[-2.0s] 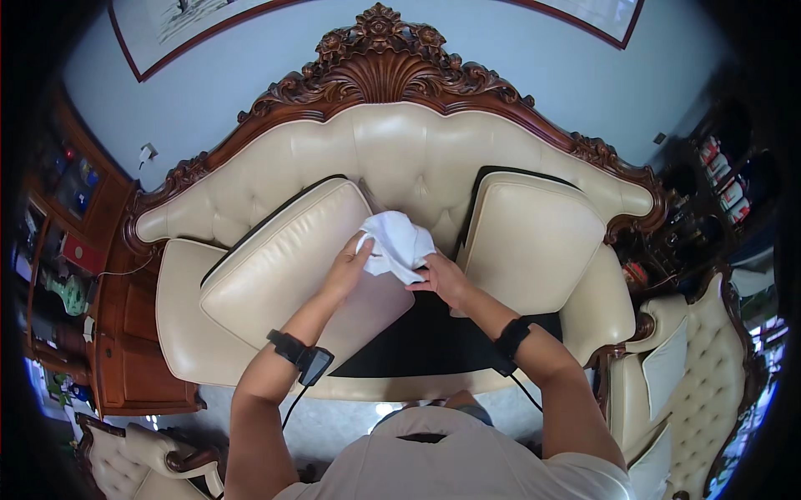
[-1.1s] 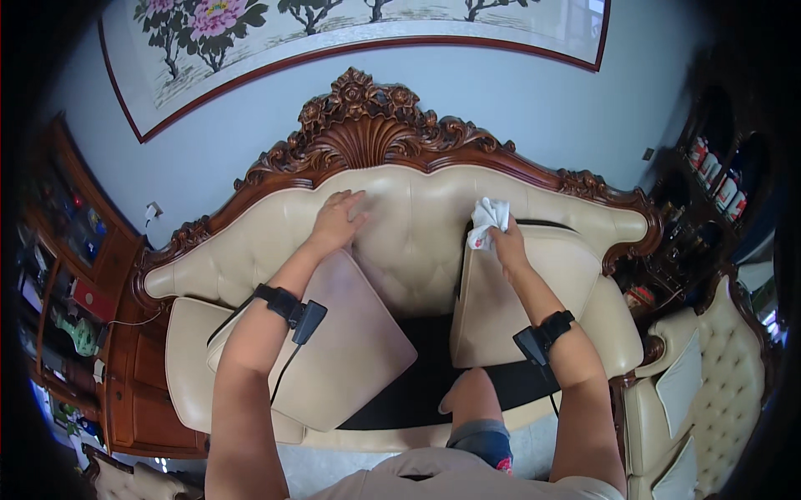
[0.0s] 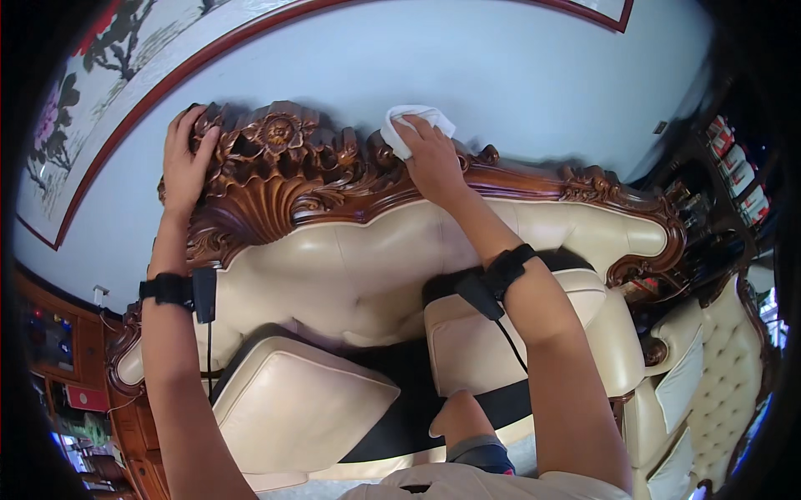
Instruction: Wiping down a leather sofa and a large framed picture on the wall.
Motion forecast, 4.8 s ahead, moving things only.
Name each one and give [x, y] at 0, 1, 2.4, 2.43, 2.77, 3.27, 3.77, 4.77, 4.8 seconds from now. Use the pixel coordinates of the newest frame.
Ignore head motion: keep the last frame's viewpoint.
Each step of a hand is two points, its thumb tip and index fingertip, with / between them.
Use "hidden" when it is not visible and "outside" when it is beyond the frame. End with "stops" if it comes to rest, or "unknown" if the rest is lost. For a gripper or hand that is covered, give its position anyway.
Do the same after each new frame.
white cleaning cloth: [414, 127] [483, 158] outside outside hidden [265, 29] outside hidden hidden
left hand: [214, 128]/[203, 108] [195, 151]/[190, 131] [232, 150]/[222, 125] [233, 150]/[223, 125] [234, 153]/[223, 126] [234, 148]/[223, 118] [238, 146]/[228, 114] [209, 59]/[190, 23] [194, 33]/outside
right hand: [416, 153]/[399, 121] [488, 183]/[474, 159] [337, 2]/[316, 9] outside unknown

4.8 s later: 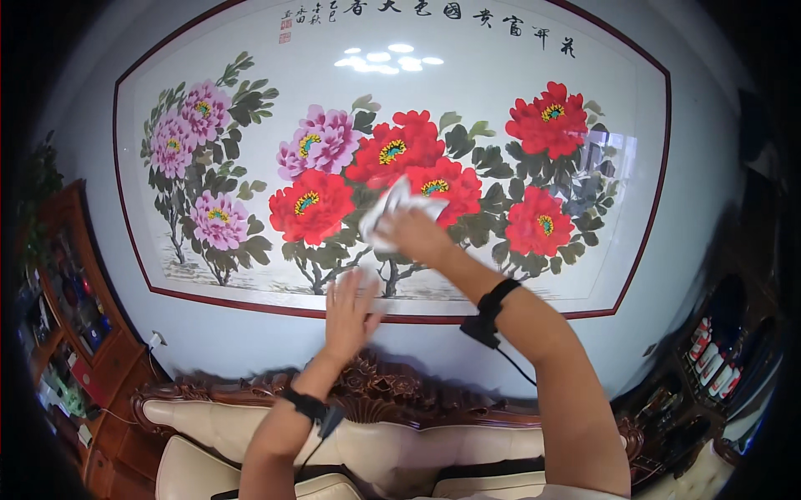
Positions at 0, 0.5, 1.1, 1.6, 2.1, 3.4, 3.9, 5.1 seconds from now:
white cleaning cloth: [394, 212] [598, 160] [398, 104] [615, 162] [581, 116] [612, 278] [575, 109] [362, 251]
left hand: [379, 313]/[374, 280] [376, 231]/[347, 173] [372, 235]/[342, 174] [370, 236]/[340, 176] [397, 230]/[370, 170] [361, 234]/[336, 176] [368, 237]/[338, 177] [351, 245]/[346, 218]
right hand: [394, 239]/[384, 228] [588, 170]/[596, 150] [410, 126]/[389, 108] [611, 167]/[620, 157] [626, 118]/[636, 109] [610, 277]/[624, 270] [555, 115]/[570, 97] [368, 232]/[358, 233]

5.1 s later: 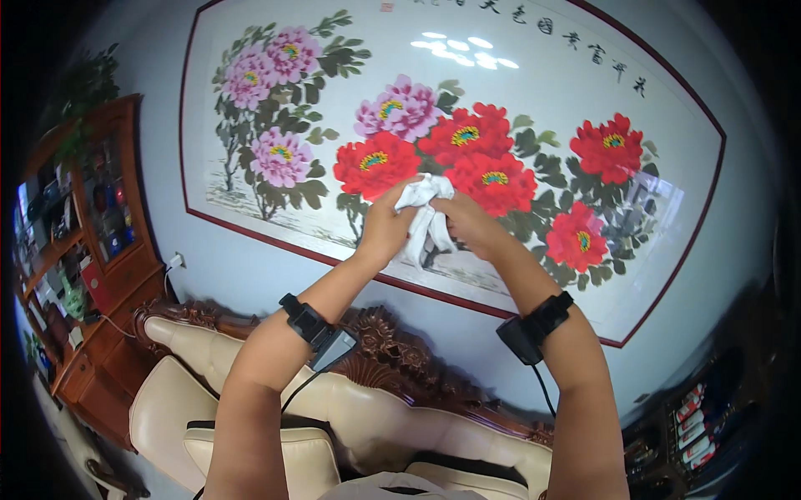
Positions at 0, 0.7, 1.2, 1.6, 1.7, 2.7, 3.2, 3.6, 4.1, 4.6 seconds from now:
white cleaning cloth: [425, 215] [314, 127] [445, 86] [246, 126] [241, 179] [505, 62] [286, 39] [260, 168] [400, 207] [285, 208]
left hand: [417, 206]/[418, 182] [344, 135]/[333, 120] [440, 121]/[456, 89] [280, 144]/[276, 140] [275, 187]/[271, 188] [494, 81]/[524, 64] [303, 50]/[297, 35] [287, 182]/[277, 165] [396, 233]/[408, 201] [302, 223]/[280, 208]
right hand: [437, 199]/[425, 199] [483, 194]/[483, 156] [489, 198]/[490, 164] [494, 202]/[494, 167] [498, 202]/[498, 168] [489, 200]/[490, 166] [492, 203]/[491, 168] [494, 197]/[493, 164] stops

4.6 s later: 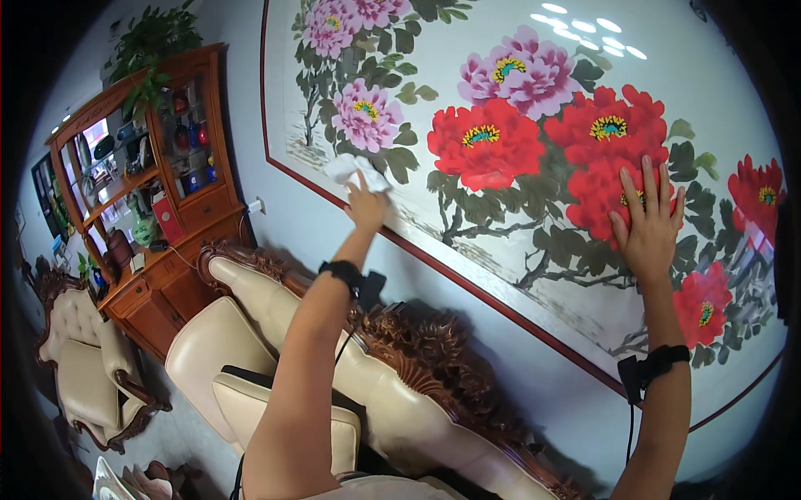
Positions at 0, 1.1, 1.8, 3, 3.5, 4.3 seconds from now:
white cleaning cloth: [357, 174] [314, 42] outside outside [292, 105] [529, 277]
left hand: [374, 194]/[350, 173] [357, 61]/[350, 42] outside outside [303, 113]/[302, 107] [501, 292]/[533, 286]
right hand: [614, 207]/[620, 162] [621, 217]/[626, 173] [598, 217]/[610, 172] [601, 215]/[617, 170] [602, 213]/[616, 167] [603, 267]/[605, 226]

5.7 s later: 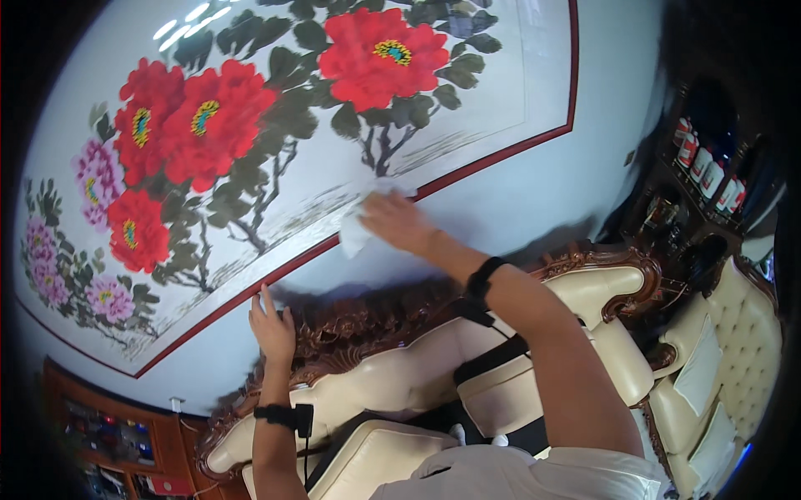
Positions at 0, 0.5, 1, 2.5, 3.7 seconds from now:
white cleaning cloth: [372, 215] [553, 127] [295, 263] [181, 356] [320, 331]
left hand: [286, 309]/[264, 285] [295, 307]/[268, 286] [300, 314]/[265, 297] [180, 361]/[171, 354] [290, 356]/[287, 334]
right hand: [379, 224]/[371, 214] [548, 130]/[563, 126] [303, 283]/[293, 261] [267, 234]/[240, 231] [319, 327]/[307, 310]

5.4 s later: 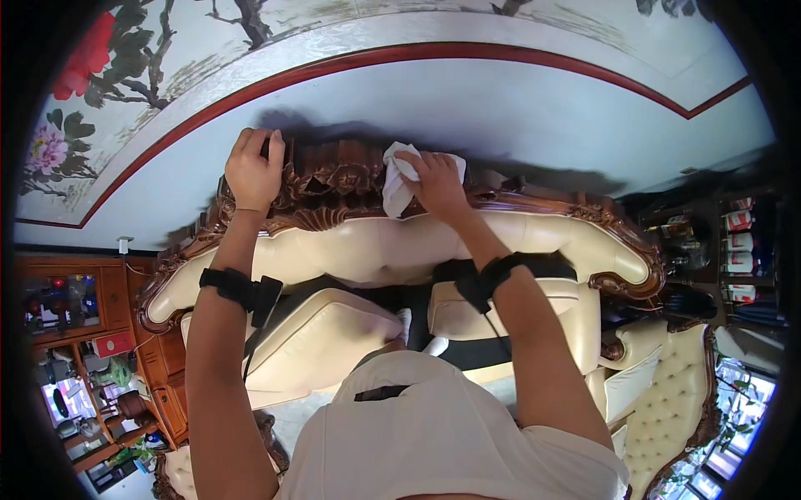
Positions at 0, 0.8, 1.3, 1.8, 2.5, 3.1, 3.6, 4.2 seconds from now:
white cleaning cloth: [413, 176] [546, 208] [529, 216] [520, 222] [566, 205] [567, 197] [551, 195] [397, 161]
left hand: [278, 130]/[272, 134] [271, 134]/[267, 134] [255, 136]/[255, 138] [223, 144]/[226, 147] [233, 141]/[235, 143] [244, 132]/[240, 131] [270, 129]/[261, 129] [288, 125]/[279, 131]
right hand: [413, 182]/[402, 157] [543, 217]/[551, 204] [523, 235]/[524, 214] [483, 232]/[486, 208] [562, 217]/[565, 204] [560, 202]/[560, 182] [550, 201]/[548, 183] [412, 202]/[388, 174]

